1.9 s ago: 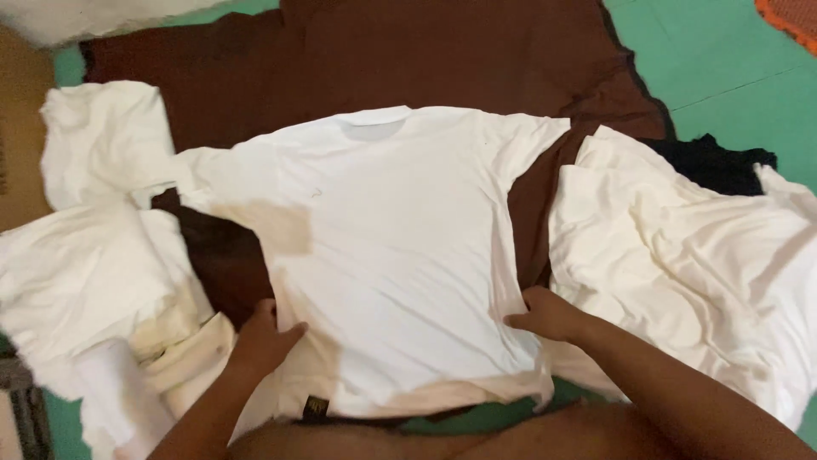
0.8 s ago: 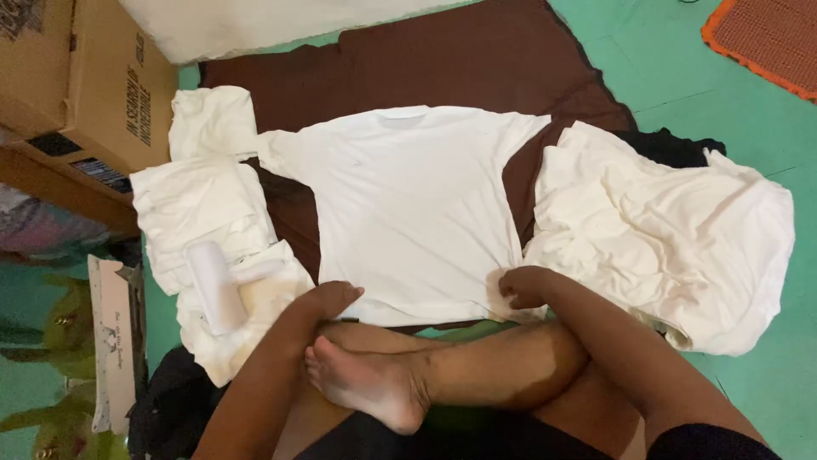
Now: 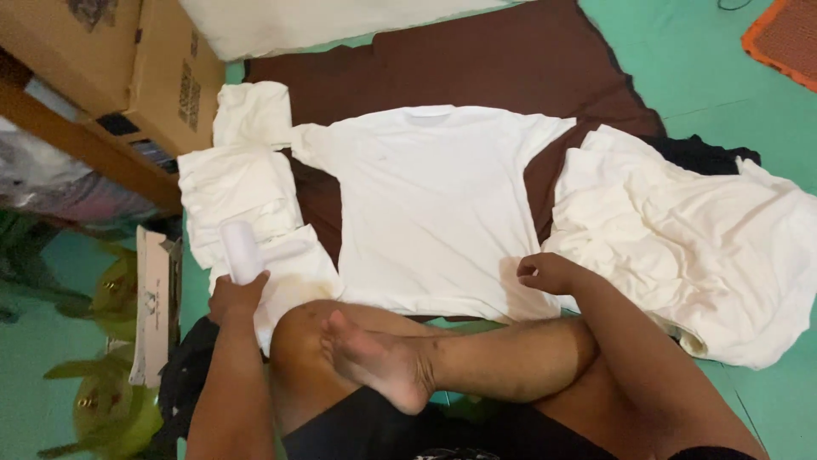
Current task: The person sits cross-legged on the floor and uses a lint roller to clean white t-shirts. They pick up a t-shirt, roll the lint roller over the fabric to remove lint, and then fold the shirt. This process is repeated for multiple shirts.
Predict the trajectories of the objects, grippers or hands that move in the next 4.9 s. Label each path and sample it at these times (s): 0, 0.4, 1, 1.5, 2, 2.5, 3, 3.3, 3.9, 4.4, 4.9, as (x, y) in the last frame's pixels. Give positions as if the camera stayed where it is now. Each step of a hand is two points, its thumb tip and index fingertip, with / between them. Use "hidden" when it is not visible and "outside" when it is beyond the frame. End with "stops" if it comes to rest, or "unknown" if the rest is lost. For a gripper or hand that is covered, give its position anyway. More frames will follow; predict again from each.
white lint roller: (243, 253) (241, 244) (406, 189) (378, 161) (420, 145) (404, 162) (537, 136) (565, 110) (569, 138) (511, 141) (588, 120)
left hand: (268, 271)/(231, 279) (267, 261)/(228, 267) (414, 202)/(400, 204) (358, 174)/(353, 162) (362, 175)/(351, 162) (378, 180)/(349, 162) (376, 185)/(347, 159) (378, 187)/(349, 162) (444, 149)/(428, 105) stops
right hand: (522, 281)/(520, 277) (522, 279)/(521, 276) (431, 228)/(427, 206) (403, 169)/(401, 158) (446, 145)/(439, 137) (436, 164)/(427, 156) (566, 140)/(565, 126) (592, 113)/(601, 104) (601, 139)/(592, 129) (547, 142)/(536, 129) (615, 130)/(611, 119)

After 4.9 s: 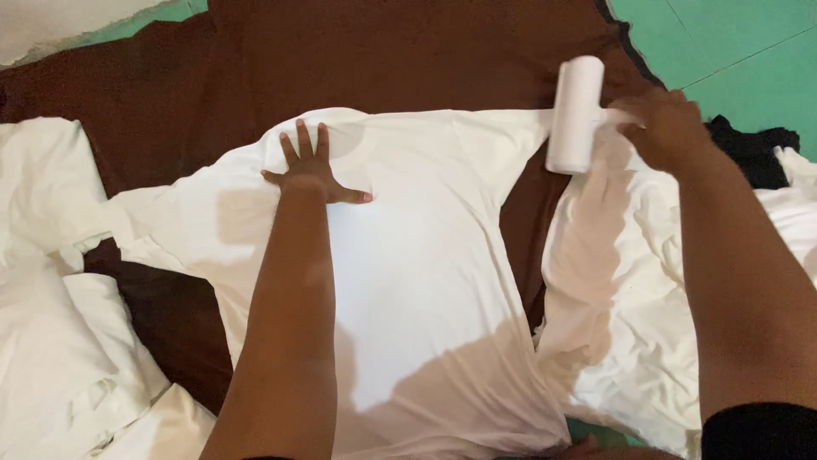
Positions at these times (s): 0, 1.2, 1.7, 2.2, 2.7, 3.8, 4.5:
white lint roller: (576, 115) (484, 166) (649, 138) (644, 136) (644, 136) (643, 134) (454, 162)
right hand: (616, 127)/(607, 107) (531, 169)/(514, 154) (663, 172)/(671, 155) (495, 155)/(507, 152) (507, 165)/(511, 152) (648, 166)/(665, 140) (495, 173)/(486, 151)

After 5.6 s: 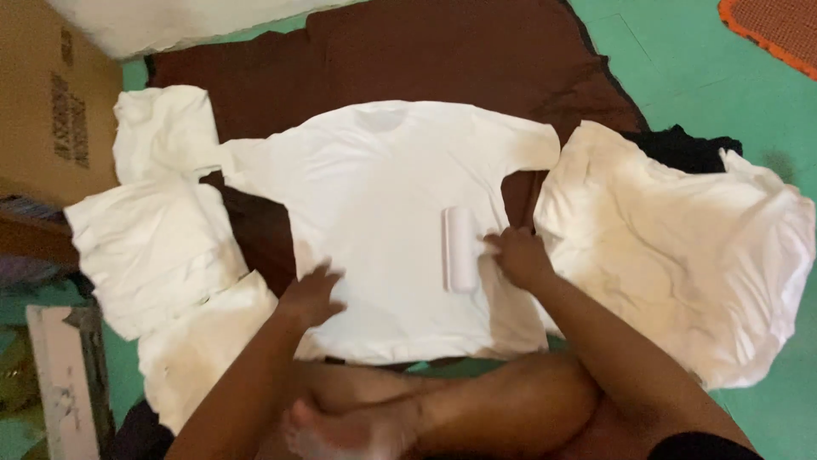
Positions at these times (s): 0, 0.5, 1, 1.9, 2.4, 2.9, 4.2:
white t-shirt with black hem tag: (398, 230) (396, 255) (400, 254) (402, 235) (406, 228) (400, 224) (402, 232)
white lint roller: (460, 249) (435, 302) (448, 304) (451, 301) (351, 216) (275, 183) (400, 281)
left hand: (346, 304)/(339, 272) (336, 376)/(316, 372) (330, 369)/(308, 366) (279, 209)/(277, 190) (275, 211)/(264, 196) (287, 218)/(249, 200) (339, 354)/(326, 353)
right hand: (496, 257)/(488, 243) (471, 300)/(470, 285) (484, 306)/(480, 289) (493, 308)/(486, 292) (382, 237)/(390, 231) (300, 181)/(322, 187) (416, 274)/(426, 258)

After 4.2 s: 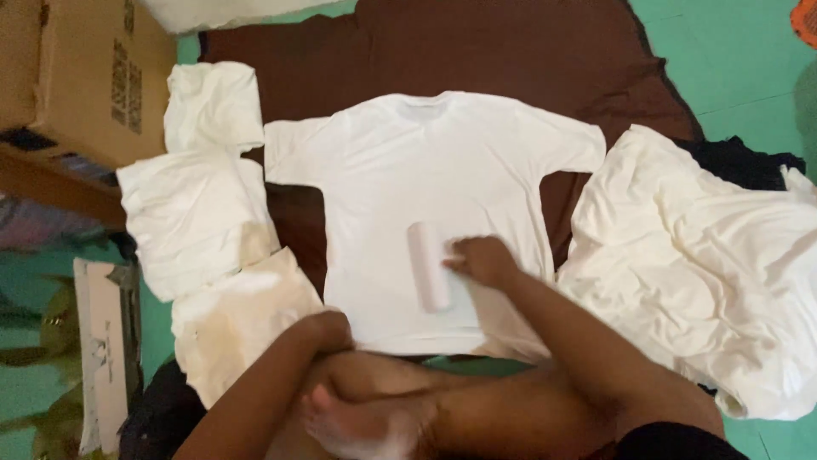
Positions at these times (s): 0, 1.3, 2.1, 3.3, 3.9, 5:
white t-shirt with black hem tag: (434, 220) (427, 231) (430, 228) (485, 187) (450, 288) (439, 301)
white lint roller: (430, 266) (636, 235) (640, 244) stops
left hand: (361, 333)/(348, 332) (354, 351)/(333, 336) (352, 347)/(334, 331) (347, 248)/(346, 224) (223, 207)/(231, 182) (332, 263)/(325, 225)
right hand: (445, 262)/(456, 248) (605, 262)/(627, 246) (487, 335)/(486, 311) (710, 31)/outside outside (561, 259)/(555, 244)

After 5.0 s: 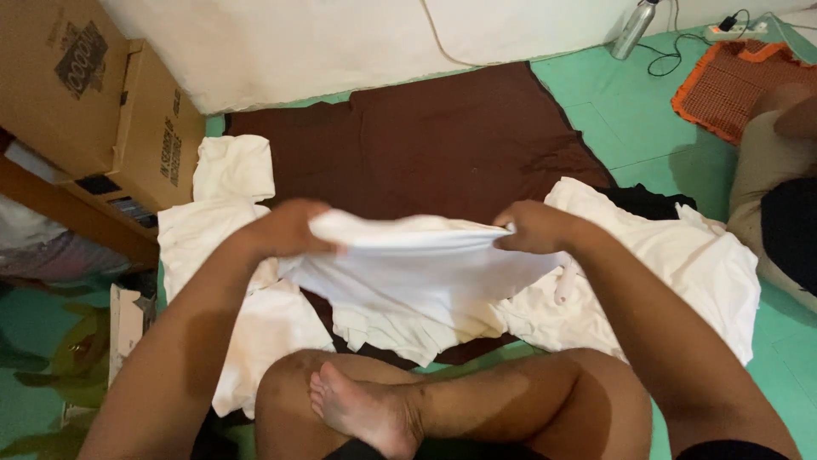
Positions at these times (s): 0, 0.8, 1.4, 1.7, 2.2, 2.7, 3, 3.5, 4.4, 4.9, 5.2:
white t-shirt with black hem tag: (415, 281) (421, 293) (403, 136) (398, 112) (395, 234) (402, 263) (400, 264) (397, 270) (407, 265) (414, 260) (408, 259)
left hand: (340, 249)/(333, 229) (367, 246)/(365, 237) (347, 76)/(345, 55) (335, 145)/(341, 132) (339, 303)/(343, 291) (363, 345)/(350, 335) (370, 269)/(361, 242) (268, 223)/(266, 228) (350, 192)/(345, 191) (377, 183)/(366, 175) (338, 184)/(334, 183)
right hand: (497, 248)/(495, 241) (470, 248)/(467, 242) (478, 84)/(485, 76) (473, 157)/(479, 139) (465, 299)/(456, 290) (478, 348)/(487, 337) (433, 245)/(435, 240) (488, 196)/(487, 200) (464, 185)/(466, 177) (482, 184)/(491, 181) (491, 171)/(496, 173)

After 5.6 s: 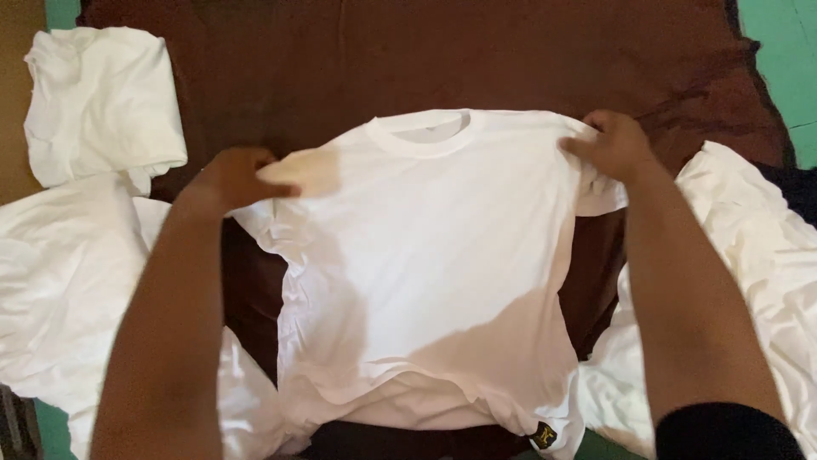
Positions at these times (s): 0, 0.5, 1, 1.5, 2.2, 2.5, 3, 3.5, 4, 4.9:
white t-shirt with black hem tag: (428, 268) (427, 270) (423, 270) (417, 299) (425, 299) (425, 298) (428, 312) stops
white lint roller: (721, 324) (721, 324) (721, 324) (721, 324) (585, 283) (406, 380) (548, 350) (456, 363) (600, 326) (600, 308)
left hand: (294, 192)/(275, 173) (225, 166)/(214, 168) (342, 374)/(347, 347) (353, 407)/(334, 407) (387, 399)/(378, 335) (378, 427)/(373, 339) stops
right hand: (564, 150)/(581, 137) (610, 134)/(626, 137) (500, 345)/(487, 327) (531, 458)/(526, 445) (607, 330)/(626, 308) (434, 382)/(435, 344) (577, 363)/(578, 324) (488, 374)/(490, 334) (631, 349)/(637, 312) (636, 330)/(641, 302)

